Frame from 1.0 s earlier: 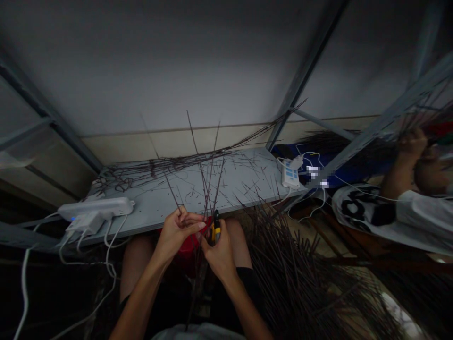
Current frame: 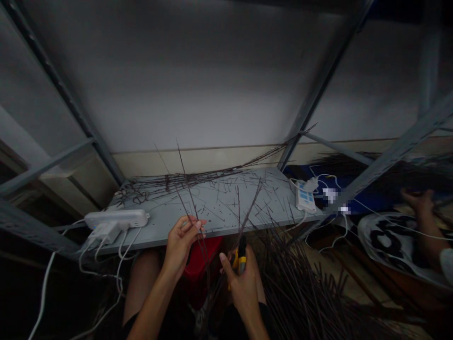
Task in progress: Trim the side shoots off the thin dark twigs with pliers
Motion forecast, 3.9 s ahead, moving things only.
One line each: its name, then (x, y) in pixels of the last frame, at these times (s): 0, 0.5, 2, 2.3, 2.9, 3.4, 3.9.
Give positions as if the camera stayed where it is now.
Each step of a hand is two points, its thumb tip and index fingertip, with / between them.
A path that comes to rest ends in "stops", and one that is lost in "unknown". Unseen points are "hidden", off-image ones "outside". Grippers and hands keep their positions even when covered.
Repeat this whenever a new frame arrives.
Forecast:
yellow-handled pliers: (240, 257) (255, 249) (267, 259) (268, 260) (259, 255) stops
thin dark branched twig: (209, 257) (218, 245) (243, 251) (244, 254) (237, 249) (236, 244) (235, 243)
left hand: (200, 224)/(196, 222) (206, 210)/(208, 209) (220, 207)/(219, 210) (221, 225)/(212, 214) (232, 235)/(229, 229) (236, 230)/(235, 228) (233, 218)/(230, 207)
right hand: (225, 254)/(233, 252) (234, 248)/(245, 248) (243, 264)/(255, 252) (243, 267)/(257, 253) (237, 258)/(248, 247) (237, 256)/(246, 249) (237, 257)/(245, 250)

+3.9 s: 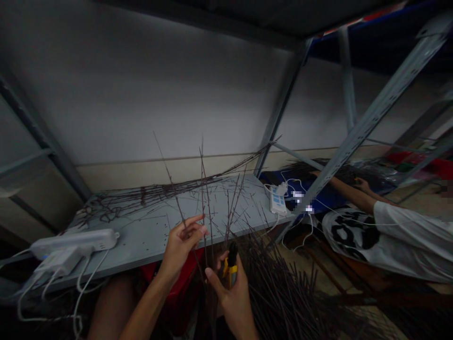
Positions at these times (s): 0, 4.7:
yellow-handled pliers: (231, 265) (207, 310)
thin dark branched twig: (209, 255) (194, 264)
left hand: (206, 229)/(204, 217) (185, 248)/(196, 242)
right hand: (211, 270)/(220, 261) (193, 293)/(196, 284)

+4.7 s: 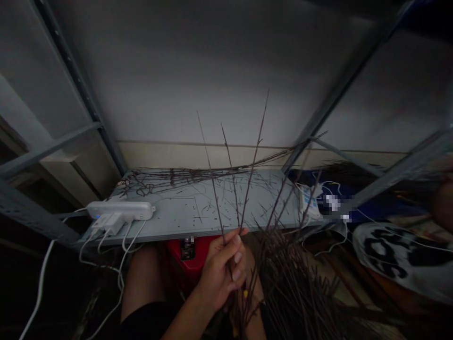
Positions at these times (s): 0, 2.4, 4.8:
yellow-handled pliers: (245, 293) (199, 286) hidden
thin dark branched twig: (237, 250) (205, 232) (265, 214)
left hand: (239, 235)/(245, 230) (216, 215)/(217, 218) (266, 187)/(259, 183)
right hand: (231, 275)/(231, 267) (198, 291)/(197, 269) unknown

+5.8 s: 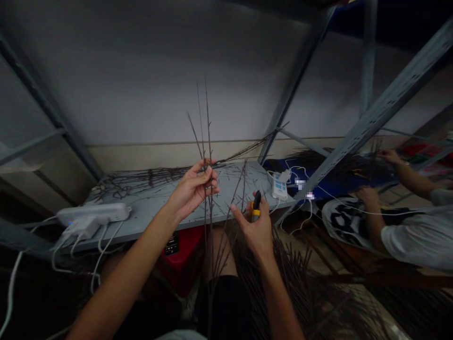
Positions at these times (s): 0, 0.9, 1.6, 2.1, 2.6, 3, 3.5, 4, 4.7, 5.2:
yellow-handled pliers: (256, 208) (236, 250) (246, 248) (247, 243) (245, 247) (245, 247) (247, 248) (250, 219) (255, 173) (248, 173)
thin dark branched twig: (210, 203) (214, 221) (229, 226) (229, 226) (228, 227) (226, 225) (224, 221) (227, 213) (222, 213) (217, 209)
left hand: (213, 171)/(213, 162) (206, 176)/(206, 171) (208, 199)/(203, 192) (230, 218)/(227, 215) (228, 209)/(227, 207) (227, 204)/(226, 201) (225, 197)/(224, 193) (227, 182)/(227, 177) (237, 186)/(233, 181) (235, 185)/(230, 181)
right hand: (235, 208)/(248, 198) (216, 248)/(228, 247) (229, 240)/(236, 239) (228, 236)/(236, 237) (228, 239)/(235, 240) stops

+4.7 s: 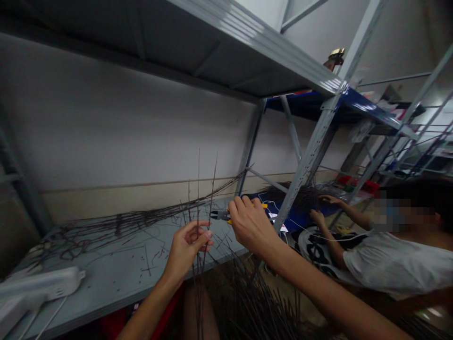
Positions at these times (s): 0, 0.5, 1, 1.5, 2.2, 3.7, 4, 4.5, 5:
yellow-handled pliers: (228, 216) (223, 217) (232, 198) (225, 198) (233, 195) (228, 188) (215, 210) (208, 213) (213, 215)
thin dark branched twig: (200, 264) (194, 260) (201, 252) (204, 247) (197, 245) (185, 258) (177, 262) (181, 266) (187, 267)
left hand: (212, 232)/(209, 226) (211, 232)/(207, 227) (216, 233)/(212, 229) (218, 213)/(217, 213) (214, 216)/(213, 217) (208, 219)/(208, 218) (200, 214)/(202, 215) (202, 214)/(202, 225) (200, 220)/(201, 215)
right hand: (240, 216)/(233, 215) (231, 213)/(229, 216) (217, 201)/(220, 200) (214, 202)/(219, 197) (237, 196)/(238, 195) (223, 188)/(230, 191) (216, 212)/(220, 206) (218, 212)/(215, 210) (220, 211)/(219, 213)

